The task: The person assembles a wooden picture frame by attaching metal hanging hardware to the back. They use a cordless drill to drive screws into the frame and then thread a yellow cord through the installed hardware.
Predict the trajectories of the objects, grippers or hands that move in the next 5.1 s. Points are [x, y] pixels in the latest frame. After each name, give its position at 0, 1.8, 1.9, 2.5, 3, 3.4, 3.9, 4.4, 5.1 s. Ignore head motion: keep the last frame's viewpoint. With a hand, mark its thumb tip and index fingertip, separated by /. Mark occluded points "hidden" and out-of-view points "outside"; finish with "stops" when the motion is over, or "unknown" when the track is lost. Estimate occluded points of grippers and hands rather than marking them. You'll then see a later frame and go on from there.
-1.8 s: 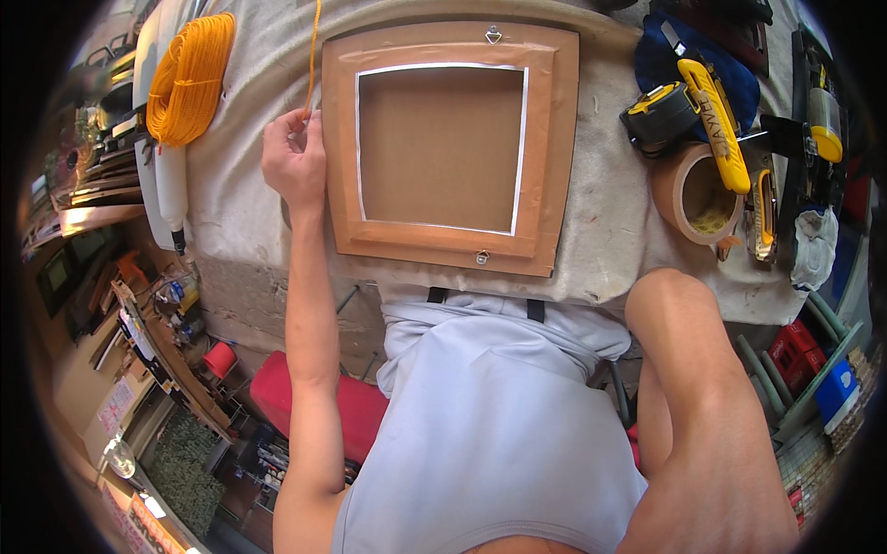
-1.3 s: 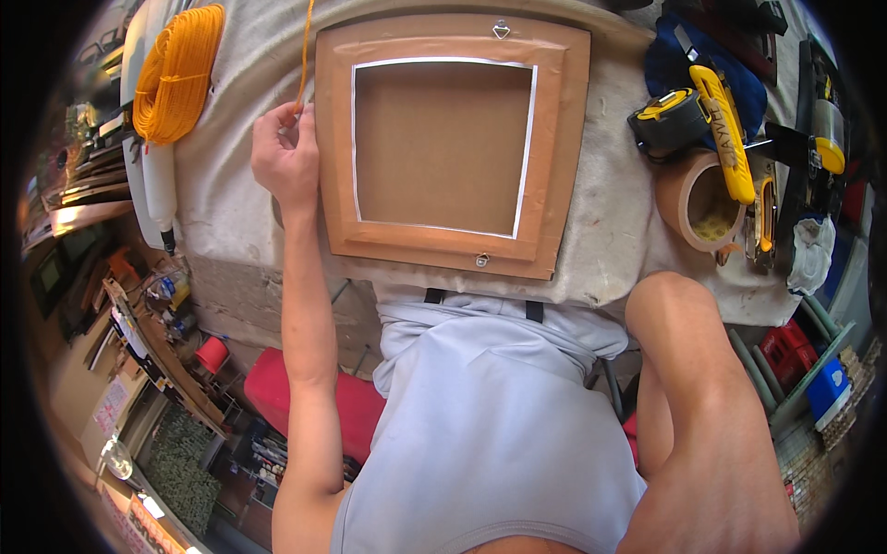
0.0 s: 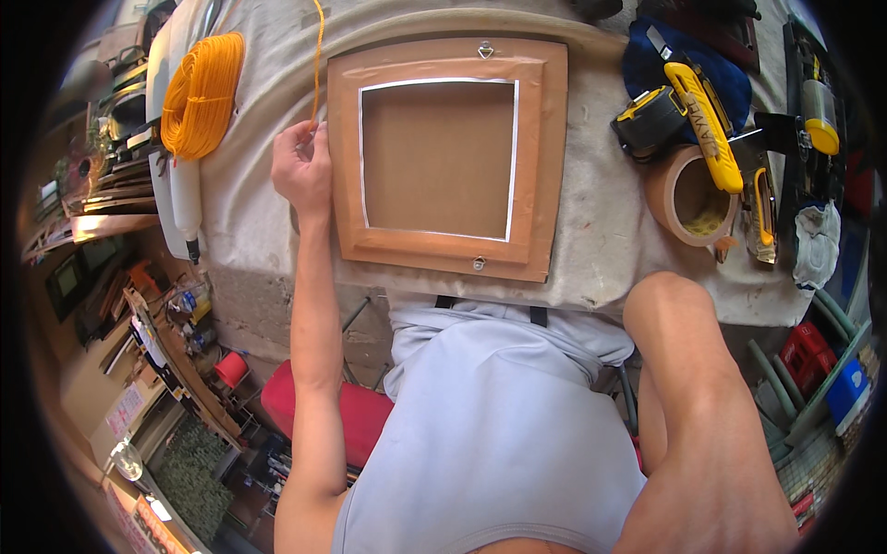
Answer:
left hand: [319, 127]/[312, 126] [323, 130]/[316, 130] [322, 131]/[316, 131] [342, 133]/[323, 123] [359, 196]/[329, 179] [316, 215]/[292, 204] [342, 209]/[317, 187] [320, 186]/[303, 174] [300, 147]/[285, 138]
right hand: outside outside outside [422, 487]/[438, 485] [513, 285]/[509, 279] [619, 264]/[625, 272] [629, 269]/[631, 270] [650, 236]/[658, 230] [675, 209]/[683, 207]

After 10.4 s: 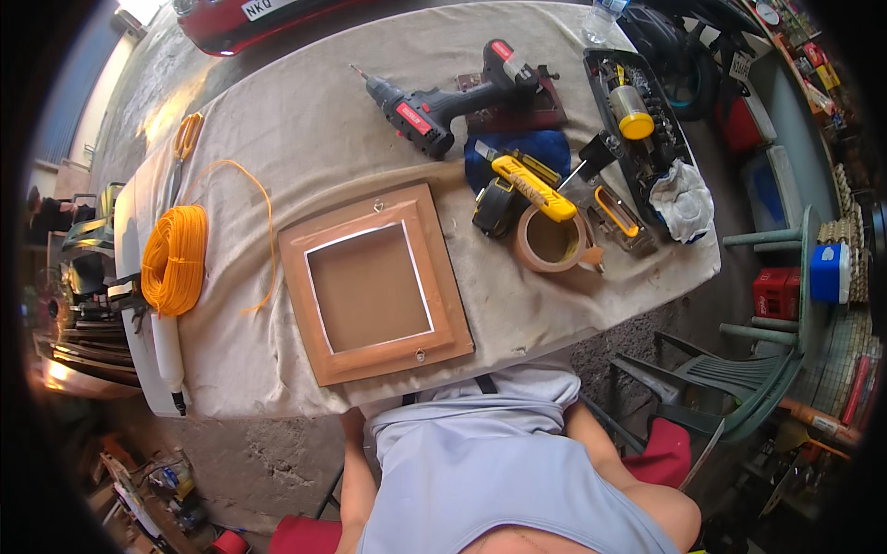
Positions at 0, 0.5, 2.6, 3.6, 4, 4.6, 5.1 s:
small black handheld device: [597, 154] [597, 154] [597, 154] [597, 154] [597, 154] [619, 150] [658, 550]
left hand: [356, 396]/[358, 399] [362, 424]/[361, 430] unknown
right hand: [545, 368]/[547, 371] [602, 344]/[601, 345] [462, 321]/[474, 323] [461, 321]/[471, 321] [463, 328]/[475, 327] [606, 150]/[621, 140] [584, 551]/outside

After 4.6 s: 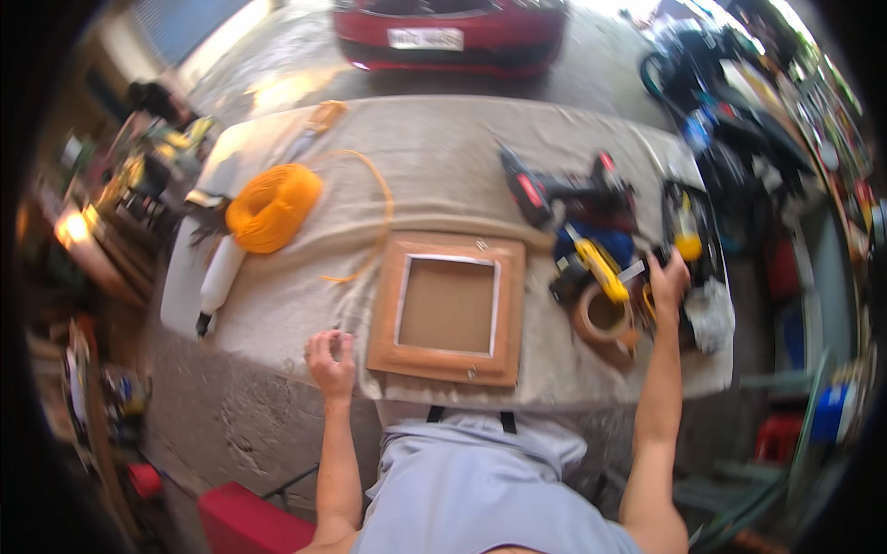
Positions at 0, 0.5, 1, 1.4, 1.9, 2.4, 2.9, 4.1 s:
small black handheld device: [660, 258] [694, 367] [513, 485] [504, 484] [500, 495] [672, 207] [659, 248] hidden
right hand: [650, 255]/[664, 249] [648, 400]/[741, 342] [499, 534]/outside [489, 525]/outside [487, 523]/outside [655, 212]/[673, 193] [653, 238]/[665, 226] [506, 381]/[532, 341]

